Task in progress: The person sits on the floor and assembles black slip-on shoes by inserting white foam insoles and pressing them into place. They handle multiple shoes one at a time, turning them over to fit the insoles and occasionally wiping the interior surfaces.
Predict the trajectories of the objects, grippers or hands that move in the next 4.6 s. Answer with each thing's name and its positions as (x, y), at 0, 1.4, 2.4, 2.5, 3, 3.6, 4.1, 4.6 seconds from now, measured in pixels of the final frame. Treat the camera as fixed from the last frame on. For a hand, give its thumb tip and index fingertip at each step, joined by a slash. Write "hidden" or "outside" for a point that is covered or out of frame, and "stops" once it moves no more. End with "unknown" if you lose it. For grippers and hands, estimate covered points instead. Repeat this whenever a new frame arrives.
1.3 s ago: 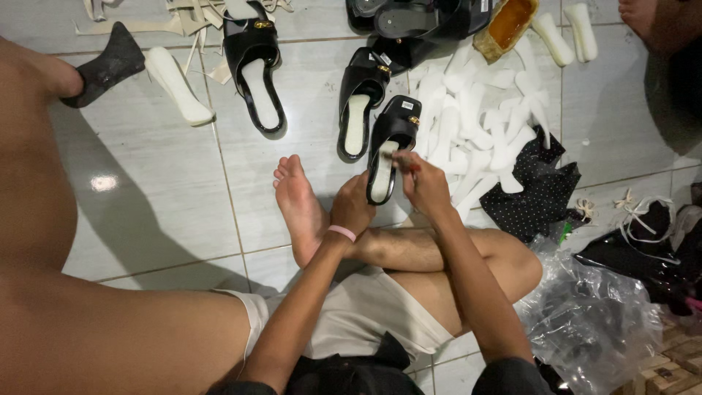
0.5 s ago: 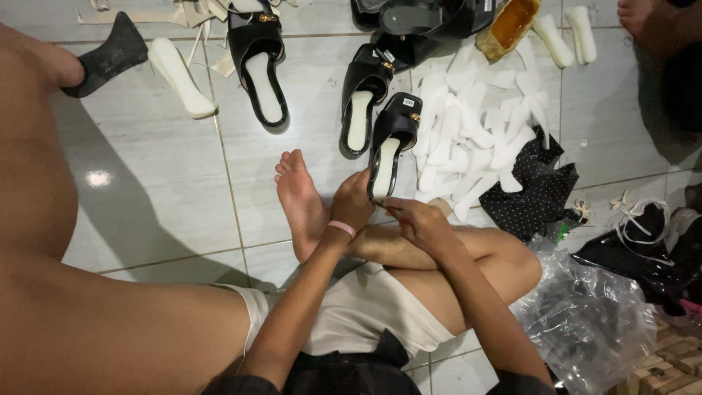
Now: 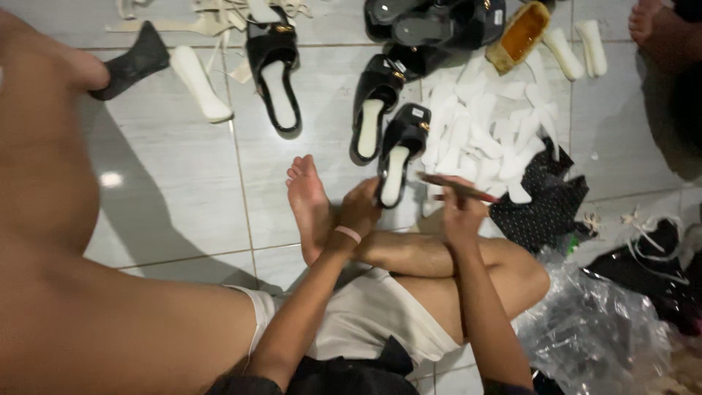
black slip-on shoe with white insole: (401, 153) (331, 96) stops
black slip-on shoe with white insole: (274, 70) (274, 70) (265, 88) (305, 98) (413, 169) (403, 170) stops
glue brush with red tip: (456, 188) (539, 39) (629, 53) (671, 38) (575, 54) (566, 69) (555, 70) (635, 43)
left hand: (380, 197)/(384, 178) (289, 151)/(248, 123) (283, 155)/(262, 133) (317, 171)/(291, 140) (403, 225)/(386, 185) (395, 221)/(378, 184) (397, 220)/(380, 184) (401, 219)/(382, 182)
right hand: (446, 186)/(445, 177) (531, 34)/(535, 34) (631, 36)/(628, 41) (668, 24)/(663, 24) (574, 40)/(567, 44) (567, 57)/(557, 55) (554, 54)/(544, 60) (648, 32)/(634, 26)

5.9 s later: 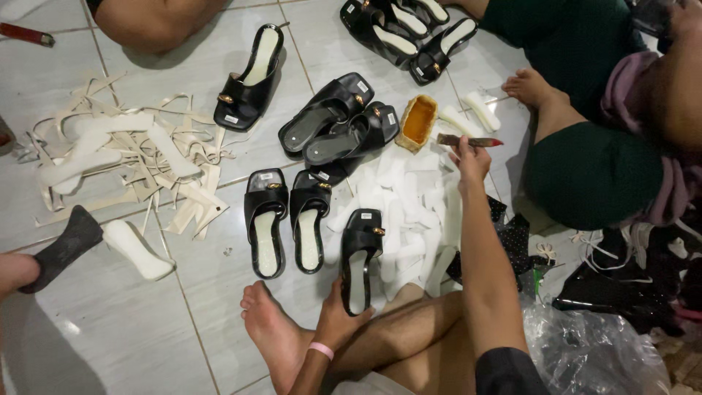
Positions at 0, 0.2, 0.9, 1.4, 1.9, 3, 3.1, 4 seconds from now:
glue brush with red tip: (469, 142) (508, 125) (528, 162) (379, 268) (370, 256) (377, 281) (383, 283) (379, 255)
left hand: (372, 308)/(347, 273) (372, 309)/(347, 274) (364, 319)/(344, 269) (350, 300)/(348, 274) (350, 297)/(352, 275) stops
right hand: (463, 127)/(461, 128) (504, 108)/(505, 111) (536, 162)/(519, 155) (380, 275)/(376, 263) (375, 263)/(368, 250) (383, 286)/(370, 277) (386, 286)/(375, 278) (385, 263)/(369, 244)

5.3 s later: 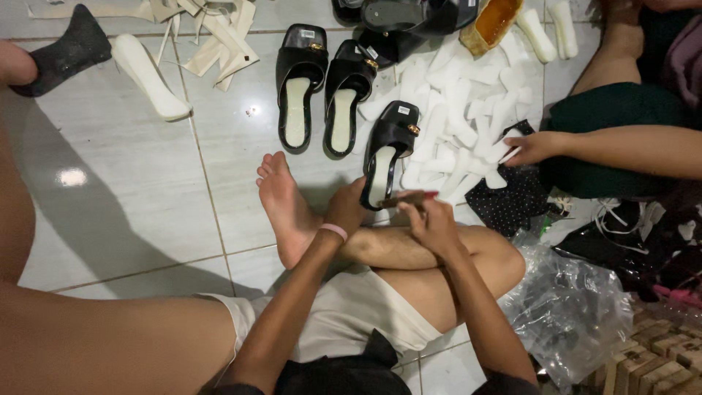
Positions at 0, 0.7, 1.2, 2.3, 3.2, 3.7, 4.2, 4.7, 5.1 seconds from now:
black slip-on shoe with white insole: (388, 153) (389, 153) (388, 151) (384, 152) (385, 151) (387, 171) (256, 75) (246, 73) (246, 73)
glue brush with red tip: (409, 199) (401, 194) (389, 195) (404, 165) (389, 205) (483, 183) (465, 166) (446, 162) (416, 153)
left hand: (368, 196)/(372, 181) (362, 197)/(373, 181) (366, 191)/(374, 179) (363, 189)/(373, 174) (362, 193)/(370, 178) (366, 222)/(366, 214) (260, 131)/(253, 111) (252, 150)/(236, 119) (255, 127)/(219, 109)
right hand: (405, 208)/(400, 199) (402, 200)/(391, 181) (402, 210)/(389, 190) (399, 172)/(396, 164) (400, 214)/(385, 199) (473, 184)/(504, 162) (464, 167)/(468, 145) (443, 163)/(445, 148) (424, 150)/(417, 139)

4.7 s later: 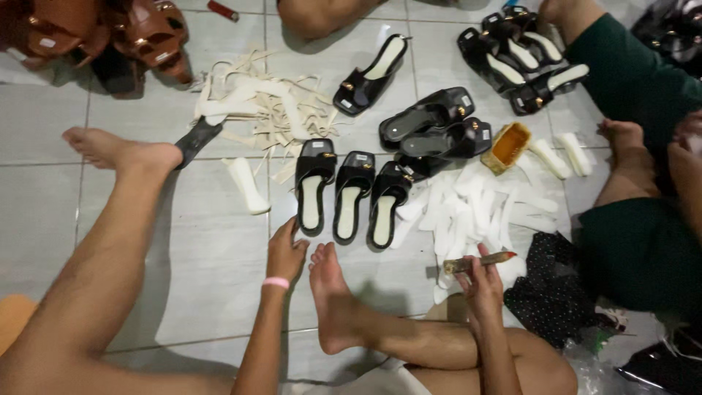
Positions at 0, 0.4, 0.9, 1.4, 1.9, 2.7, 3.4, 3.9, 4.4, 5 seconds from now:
black slip-on shoe with white insole: (352, 195) (352, 195) (352, 195) (353, 181) (333, 154) (334, 135) stops
black slip-on shoe with white insole: (387, 203) (387, 203) (387, 203) (387, 203) (387, 203) (387, 203) (355, 207) (361, 174) stops
black slip-on shoe with white insole: (314, 184) (314, 184) (314, 184) (311, 178) (297, 147) (302, 135) stops
glue brush with red tip: (479, 261) (452, 252) (428, 212) (443, 240) (437, 239) (456, 230) (451, 230) (464, 229) (446, 232) (528, 252)
left hand: (307, 240)/(299, 215) (314, 222)/(289, 207) (353, 190)/(330, 161) (338, 175)/(323, 152) (311, 153)/(300, 134) (394, 262)/(358, 214) (361, 254)/(330, 228) (359, 239)/(338, 216) (356, 243)/(350, 228) (359, 244)/(360, 239)
right hand: (476, 262)/(478, 248) (457, 249)/(451, 239) (431, 204)/(425, 205) (445, 233)/(438, 234) (440, 232)/(433, 233) (456, 231)/(453, 221) (450, 230)/(449, 220) (465, 232)/(468, 224) (447, 233)/(453, 226) (517, 263)/(526, 248)

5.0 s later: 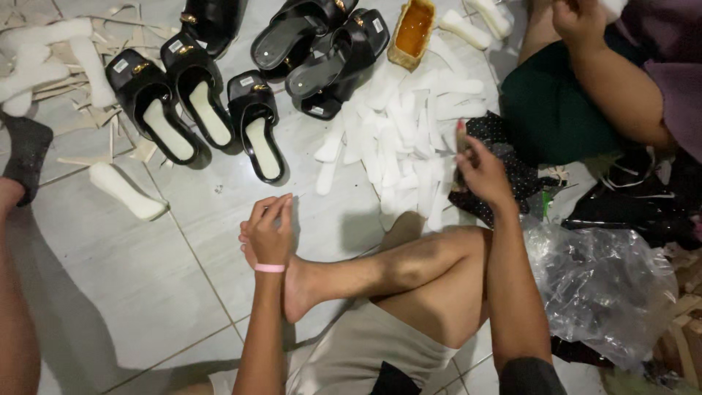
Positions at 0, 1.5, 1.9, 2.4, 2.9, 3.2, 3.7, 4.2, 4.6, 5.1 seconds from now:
black slip-on shoe without insole: (338, 58) (309, 162) (295, 215) (257, 207) (103, 262) (178, 223) (239, 216) (308, 162) (331, 152) (341, 159)
glue brush with red tip: (461, 148) (397, 209) stops
left hand: (288, 204)/(289, 198) (339, 215)/(306, 202) (322, 259)/(278, 238) (311, 250)/(280, 236) (215, 273)/(171, 271) (267, 266)/(220, 247) (280, 282)/(251, 249) (324, 226)/(297, 192) (349, 216)/(325, 187) (358, 215)/(334, 189)
right hand: (457, 160)/(463, 139) (419, 106)/(427, 88) (466, 177)/(478, 156) (411, 267)/(405, 266) (243, 262)/(246, 260) (265, 236)/(270, 238) (454, 245)/(446, 253) (413, 98)/(422, 73) (414, 75)/(420, 53) (420, 76)/(410, 53)

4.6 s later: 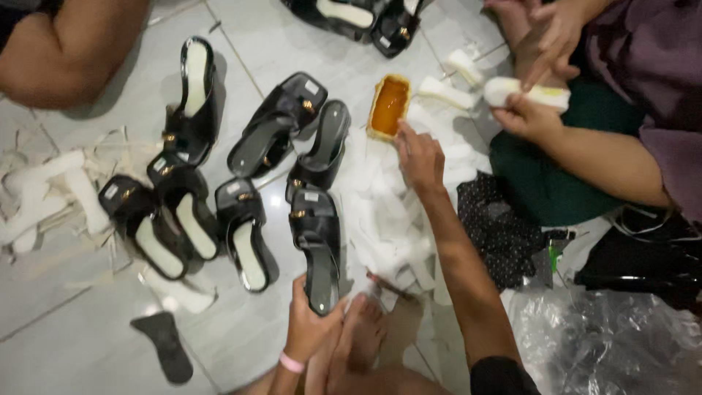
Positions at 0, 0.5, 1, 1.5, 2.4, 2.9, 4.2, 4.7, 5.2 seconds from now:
black slip-on shoe without insole: (317, 247) (330, 246) (327, 251) (332, 252) (340, 261) (340, 262) (332, 265) stops
rectangular tub of amber glue: (388, 108) (388, 108) (388, 105) (409, 153) (413, 158) stops
left hand: (345, 301)/(318, 273) (354, 297)/(329, 270) (355, 298)/(329, 275) (357, 302)/(330, 275) (328, 289)/(334, 281) (333, 284)/(338, 277) (310, 289)/(335, 279) (311, 282)/(335, 276) (312, 282)/(332, 274)
right hand: (399, 141)/(401, 122) (405, 140)/(391, 123) (361, 124)/(414, 93) (396, 177)/(440, 146) (422, 175)/(411, 167) (444, 173)/(426, 168) (570, 232)/(520, 186) (501, 182)/(454, 164) (472, 171)/(445, 163)

